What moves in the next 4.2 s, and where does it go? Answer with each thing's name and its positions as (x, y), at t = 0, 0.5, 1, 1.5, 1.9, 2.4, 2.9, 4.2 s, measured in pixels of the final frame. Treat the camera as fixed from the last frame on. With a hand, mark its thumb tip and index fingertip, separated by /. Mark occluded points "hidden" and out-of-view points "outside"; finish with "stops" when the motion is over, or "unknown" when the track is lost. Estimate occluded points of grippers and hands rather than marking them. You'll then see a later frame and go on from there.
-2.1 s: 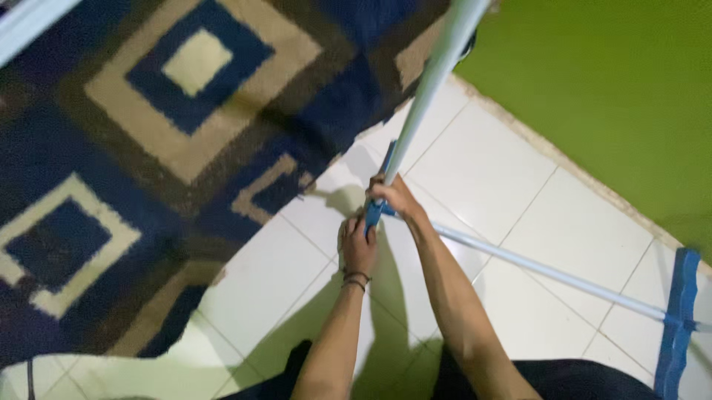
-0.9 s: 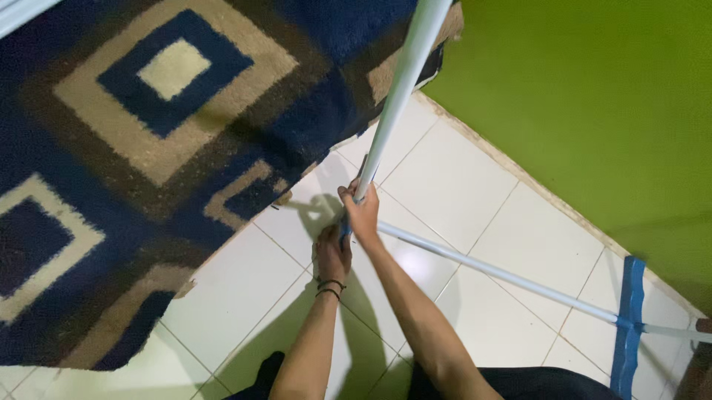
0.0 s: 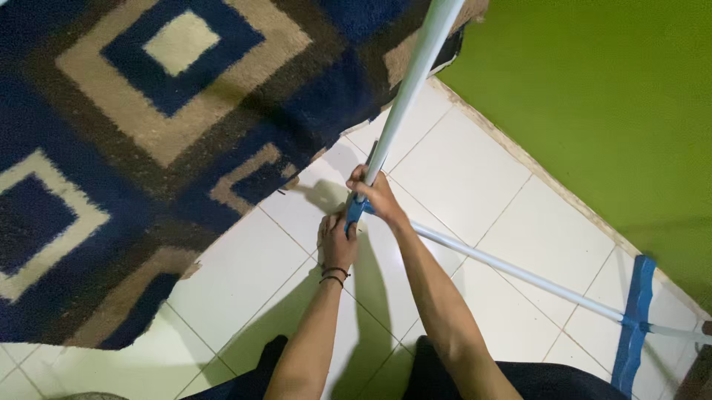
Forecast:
right hand: (352, 184)/(359, 182) (359, 171)/(360, 180) (353, 180)/(360, 183) (357, 171)/(358, 184) (362, 190)/(367, 192) (337, 185)/(375, 173) (355, 178)/(359, 186) (357, 176)/(367, 181)

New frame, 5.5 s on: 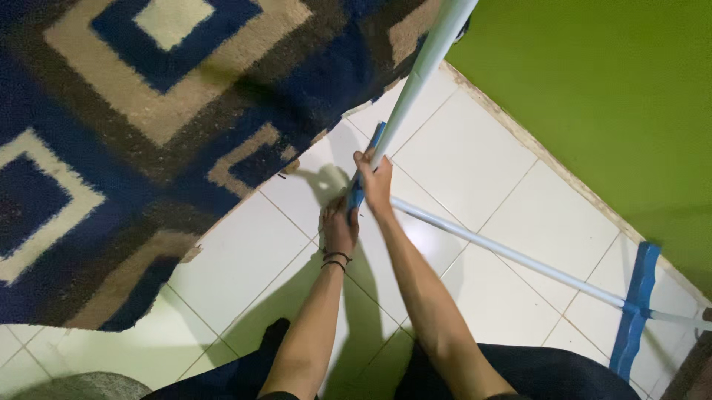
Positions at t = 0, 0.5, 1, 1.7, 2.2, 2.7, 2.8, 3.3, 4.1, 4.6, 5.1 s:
white rack pole: (424, 69) (426, 72) (431, 68) (431, 66) (430, 61) (410, 72) (443, 70) (415, 70) (346, 43) outside outside
rack base with white crossbar and blue feet: (495, 247) (497, 248) (501, 247) (496, 236) (494, 239) (491, 239) (491, 239) (492, 239) (499, 241) (418, 229) (418, 229)
left hand: (355, 207)/(347, 193) (355, 209)/(350, 194) (357, 210)/(349, 194) (354, 206)/(346, 190) (357, 207)/(348, 192) (353, 207)/(347, 194) (353, 206)/(346, 191) (356, 207)/(349, 191) (367, 204)/(351, 188) (338, 175)/(340, 165) outside
right hand: (356, 157)/(363, 160) (356, 151)/(359, 169) (359, 165)/(365, 169) (357, 147)/(358, 166) (359, 166)/(368, 168) (348, 153)/(356, 160) (356, 148)/(358, 167) (364, 133)/(374, 145) (349, 140)/(359, 158) (371, 114)/(368, 125) (371, 60)/(391, 46)

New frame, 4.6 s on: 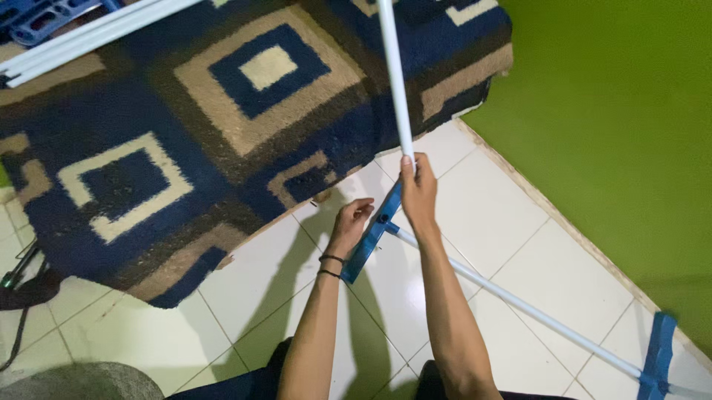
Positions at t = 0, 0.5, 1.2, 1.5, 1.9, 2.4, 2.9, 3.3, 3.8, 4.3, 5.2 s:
white rack pole: (394, 61) (325, 23) (266, 49) (246, 26) (228, 15) (232, 9) (231, 4) (226, 9) (205, 19) (239, 61) hidden
rack base with white crossbar and blue feet: (503, 294) (503, 294) (503, 294) (503, 294) (503, 294) (503, 294) (503, 294) (503, 294) (503, 294) (503, 294) (510, 326)
left hand: (370, 207)/(373, 200) (333, 71)/(327, 24) (204, 68)/(185, 63) (197, 59)/(185, 47) (181, 47)/(181, 33) (179, 45)/(177, 28) (169, 45)/(173, 24) (174, 48)/(172, 27) (192, 58)/(210, 49) (484, 177)/(494, 174) (480, 317)/(486, 308)
right hand: (406, 157)/(402, 166) (414, 115)/(428, 109) (409, 58)/(423, 27) (308, 62)/(310, 1) (268, 34)/outside (282, 12)/outside (281, 10)/outside (306, 49)/(312, 12) (381, 127)/(392, 100) (496, 213)/(511, 192) (544, 328)/(553, 316)

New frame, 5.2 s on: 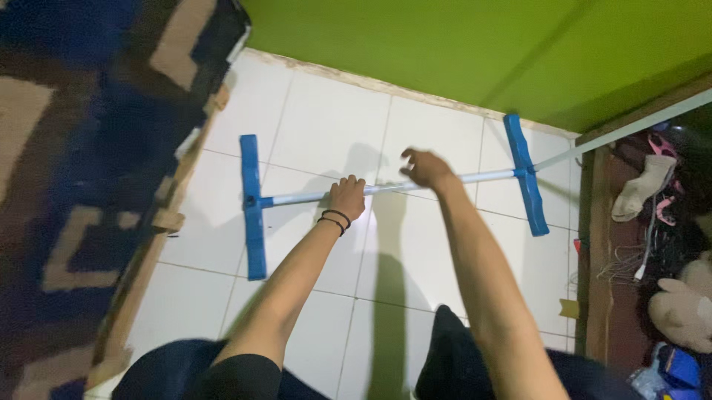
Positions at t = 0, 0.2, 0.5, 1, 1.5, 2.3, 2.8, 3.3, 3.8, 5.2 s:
rack base with white crossbar and blue feet: (387, 187) (379, 185) (381, 188) (369, 190) (362, 192) (365, 194) (365, 185) (368, 182) (369, 174) (359, 165)
white rack pole: (645, 122) (641, 115) (633, 124) (647, 118) (646, 129) (648, 138) (647, 175) (670, 177) (678, 141) (641, 179)
left hand: (361, 197)/(362, 187) (361, 197)/(363, 182) (353, 196)/(361, 187) (341, 198)/(347, 187) (344, 195)/(342, 189) (348, 200)/(348, 192) (354, 186)/(349, 179) (354, 182)/(350, 176) (417, 188)/(417, 170) (477, 216)/(486, 198)
right hand: (400, 170)/(403, 156) (392, 200)/(396, 187) (407, 194)/(411, 183) (418, 195)/(422, 187) (434, 196)/(440, 189) (422, 202)/(427, 187) (428, 203)/(429, 194) (428, 210)/(429, 193) (461, 203)/(461, 198) (538, 179)/(526, 189)

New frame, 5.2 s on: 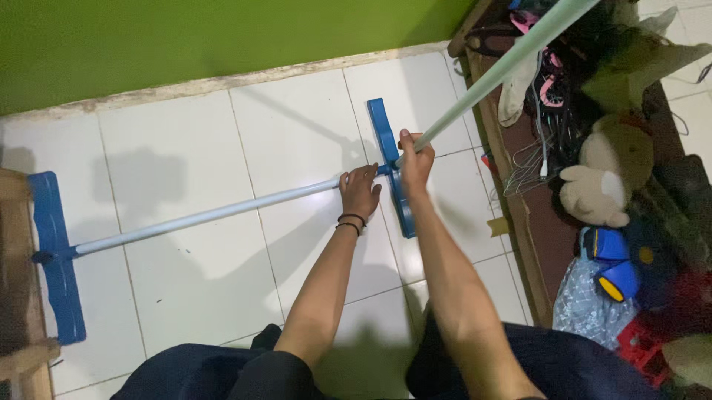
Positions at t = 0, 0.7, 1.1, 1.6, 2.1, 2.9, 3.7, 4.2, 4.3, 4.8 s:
rack base with white crossbar and blue feet: (236, 208) (243, 197) (243, 197) (239, 198) (236, 200) (234, 194) stops
white rack pole: (495, 76) (460, 76) (469, 77) (478, 74) (474, 72) (479, 75) (484, 71) (475, 72) (479, 71) (471, 71)
right hand: (405, 131)/(401, 144) (407, 125)/(406, 154) (400, 140)/(402, 157) (401, 150)/(405, 157) (404, 123)/(406, 140) (404, 130)/(412, 149) (415, 112)/(410, 144) (400, 129)/(415, 142) (401, 123)/(411, 127) (415, 100)/(408, 135)

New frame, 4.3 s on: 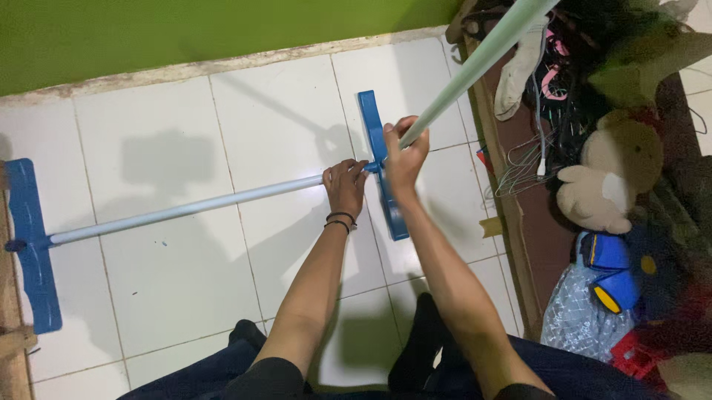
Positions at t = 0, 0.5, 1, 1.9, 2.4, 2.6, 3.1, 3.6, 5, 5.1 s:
white rack pole: (472, 69) (463, 69) (457, 72) (444, 77) (446, 73) (446, 73) (467, 74) (470, 69) (455, 78) (453, 79)
right hand: (388, 126)/(399, 129) (402, 101)/(396, 139) (392, 124)/(407, 142) (383, 134)/(402, 147) (381, 130)/(399, 124) (374, 128)/(399, 125) (388, 127)/(400, 148) (392, 117)/(402, 129) (385, 129)/(399, 128) (377, 131)/(399, 126)

